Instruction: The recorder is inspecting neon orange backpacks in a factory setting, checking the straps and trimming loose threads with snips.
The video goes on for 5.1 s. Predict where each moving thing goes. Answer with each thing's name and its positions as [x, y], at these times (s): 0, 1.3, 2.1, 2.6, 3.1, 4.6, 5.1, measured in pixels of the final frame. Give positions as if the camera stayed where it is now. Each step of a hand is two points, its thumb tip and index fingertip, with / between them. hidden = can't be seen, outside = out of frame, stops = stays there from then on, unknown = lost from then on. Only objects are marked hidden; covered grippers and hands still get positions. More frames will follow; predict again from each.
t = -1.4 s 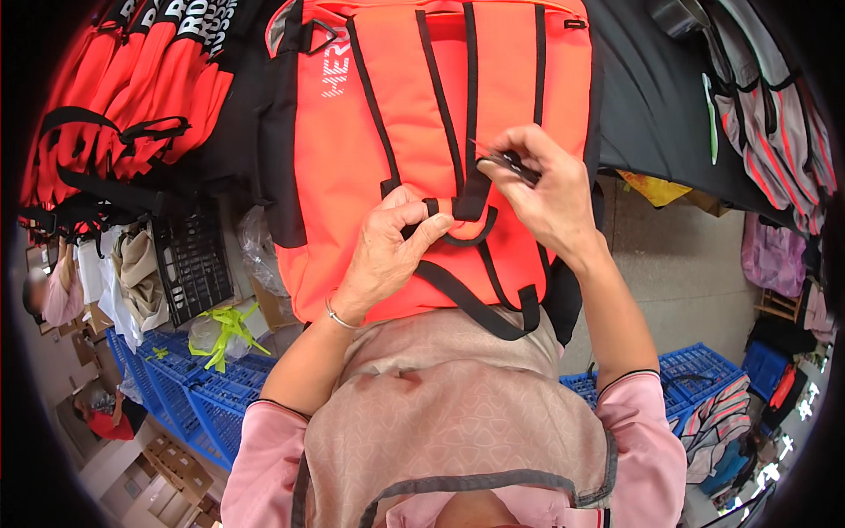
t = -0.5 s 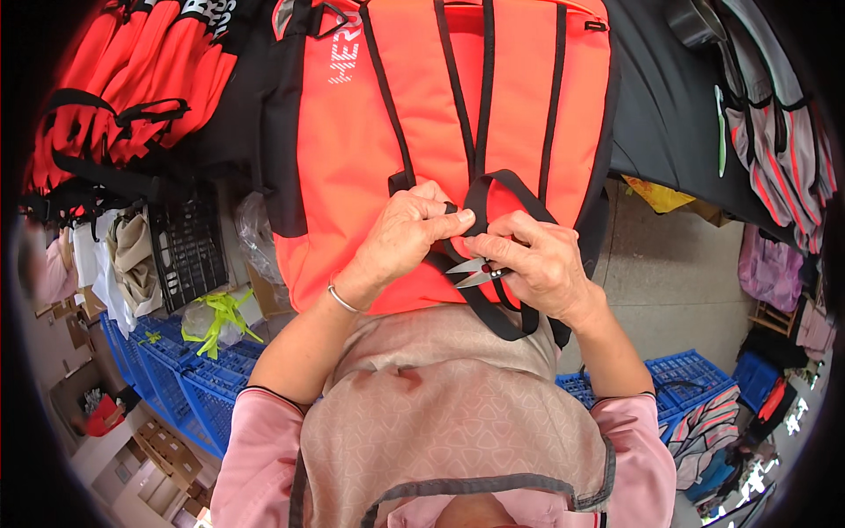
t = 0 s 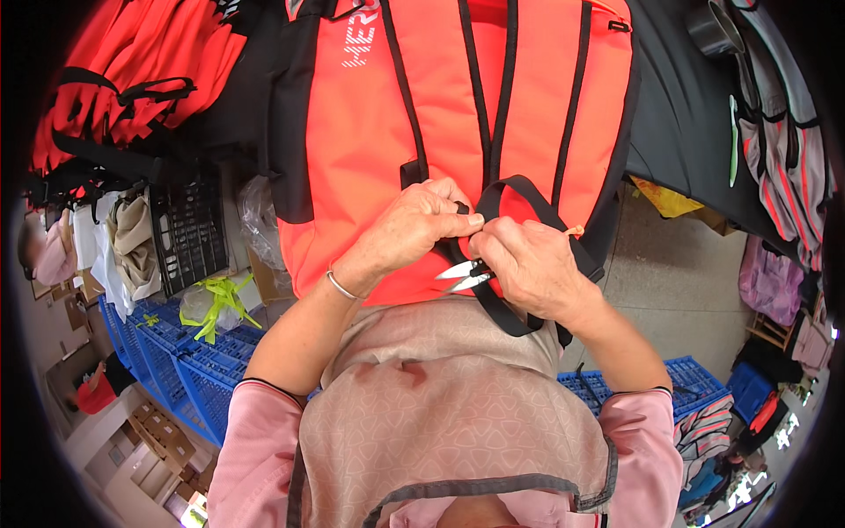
neon orange backpack: [456, 132] [427, 115] [428, 102] [426, 121] [428, 124] [415, 106] [415, 129]
black thread snips with orange cord: [473, 273] [475, 155] [403, 44] [372, 23] [381, 5] [367, 26] [376, 55]
left hand: [481, 225]/[454, 246] [379, 250]/[363, 237] [304, 142]/[277, 110] [333, 132]/[297, 101] [335, 128]/[296, 97] [338, 64]/[312, 46] [273, 117]/[279, 105]
right hand: [490, 254]/[480, 246] [469, 159]/[436, 125] [399, 45]/[383, 19] [351, 25]/[341, 14] [366, 6]/outside [353, 30]/[366, 15] [352, 77]/[354, 17]

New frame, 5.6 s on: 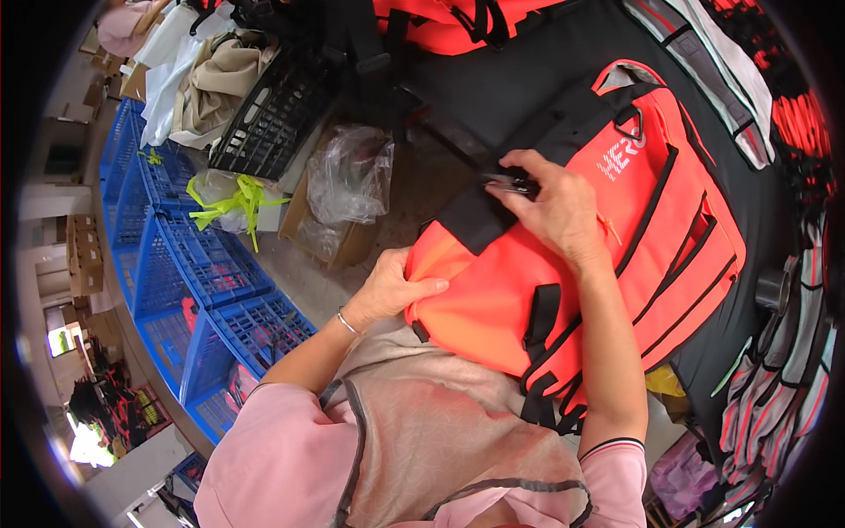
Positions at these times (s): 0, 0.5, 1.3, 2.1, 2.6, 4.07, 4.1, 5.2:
neon orange backpack: [588, 244] [592, 242] [585, 232] [592, 205] [601, 208] [635, 231] [635, 231] [589, 221]
black thread snips with orange cord: [508, 182] [515, 185] [746, 291] [745, 276] stops
green and white toothbrush: [731, 367] [731, 367] [731, 367] [733, 369] [785, 312] [755, 287] [754, 284] [669, 343]
left hand: [446, 286]/[450, 262] [440, 279]/[434, 261] [401, 205]/[416, 202] [345, 108]/[389, 118] [454, 255]/[435, 213] [563, 235]/[529, 212] [606, 235]/[592, 215] [629, 322]/[649, 312]
right hand: [499, 191]/[511, 163] [502, 191]/[512, 164] [740, 287]/[744, 285] [717, 381]/[721, 378] [787, 316]/[783, 317] [748, 326]/[746, 316] [739, 313]/[734, 301] [648, 392]/[669, 364]

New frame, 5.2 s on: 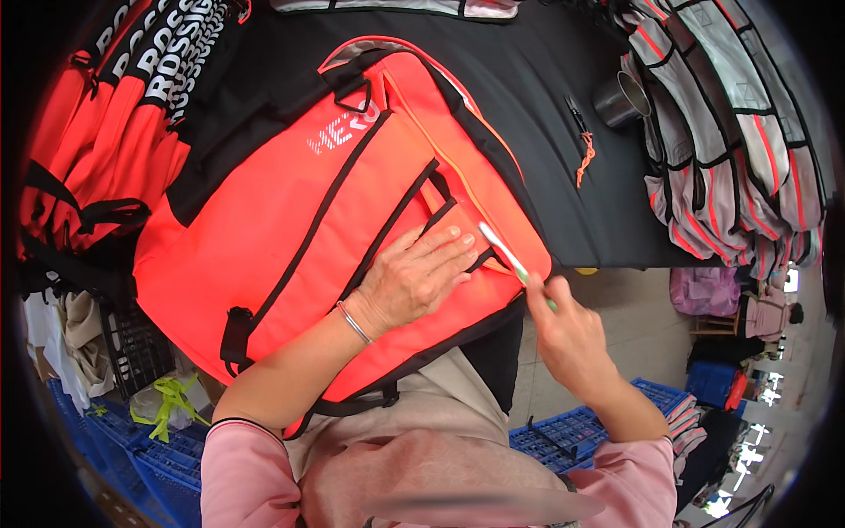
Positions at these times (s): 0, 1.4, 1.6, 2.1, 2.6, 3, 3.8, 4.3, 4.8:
neon orange backpack: [350, 231] [337, 246] stops
green and white toothbrush: [515, 264] [430, 143] [443, 162] [446, 160] [481, 188] [510, 221] [454, 165] [527, 247] [587, 258]
left hand: [462, 276]/[472, 254] [400, 204]/[405, 163] [396, 209]/[402, 167] [396, 202]/[403, 162] [398, 198]/[404, 160] [399, 200]/[404, 163] [397, 198]/[398, 164] [391, 195]/[397, 159] [325, 195]/[330, 165]
right hand: [544, 316]/[539, 277] [469, 180]/[458, 155] [484, 201]/[475, 183] [487, 196]/[469, 166] [517, 227]/[507, 201] [547, 257]/[535, 230] [491, 193]/[481, 179] [565, 282]/[553, 258] [615, 284]/[615, 270]

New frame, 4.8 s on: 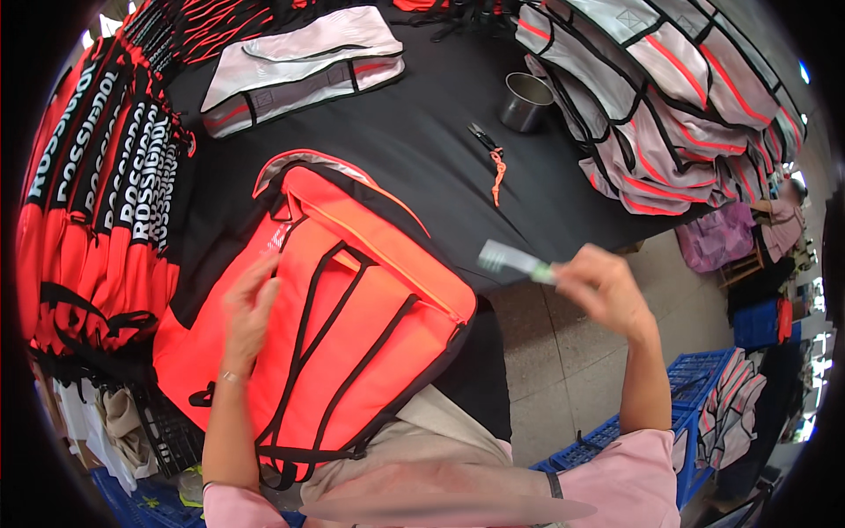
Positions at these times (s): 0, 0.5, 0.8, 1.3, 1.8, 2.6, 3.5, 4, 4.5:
neon orange backpack: [314, 314] [320, 320] [337, 301] [357, 294] [362, 291] [350, 308] [365, 317] [360, 292] [346, 302]
green and white toothbrush: [531, 268] [551, 166] [565, 184] stops
left hand: [276, 283]/[276, 259] [217, 417]/[223, 403] [275, 420]/[290, 401] [234, 255]/[231, 240] [278, 274]/[254, 241] [292, 388]/[274, 369] [285, 413]/[268, 392] [272, 409]/[253, 387] [247, 261]/[246, 249]
right hand: [564, 284]/[558, 270] [545, 199]/[547, 171] [479, 216]/[480, 155] [315, 303]/[295, 267] [311, 340]/[299, 300] [287, 292]/[252, 274] [305, 328]/[277, 308] [379, 279]/[362, 252] [490, 313]/[501, 294]

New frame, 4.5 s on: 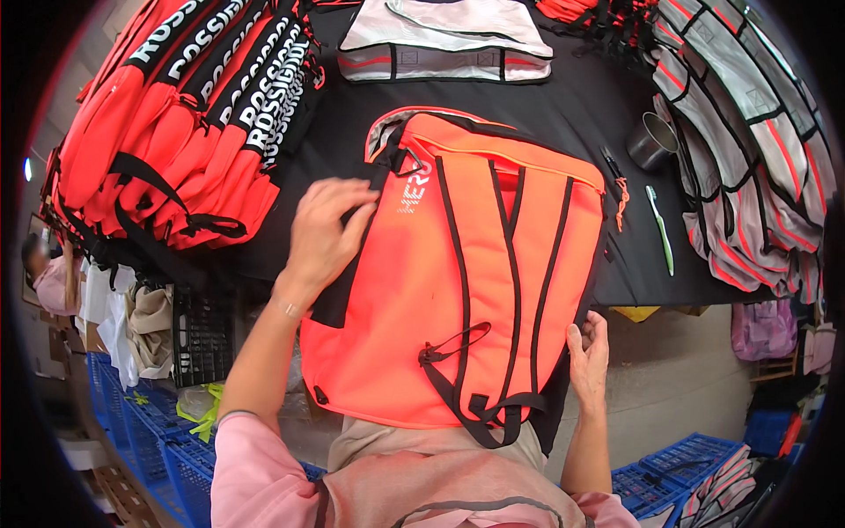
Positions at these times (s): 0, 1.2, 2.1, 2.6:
neon orange backpack: [456, 277] [494, 245] [442, 269] [448, 273]
left hand: [366, 209]/[368, 197] [321, 261]/[291, 211] [306, 239]/[282, 211] [315, 356]/[325, 336]
right hand: [571, 327]/[583, 313] [677, 284]/[671, 302] [589, 287]/[608, 273] [570, 309]/[602, 265]

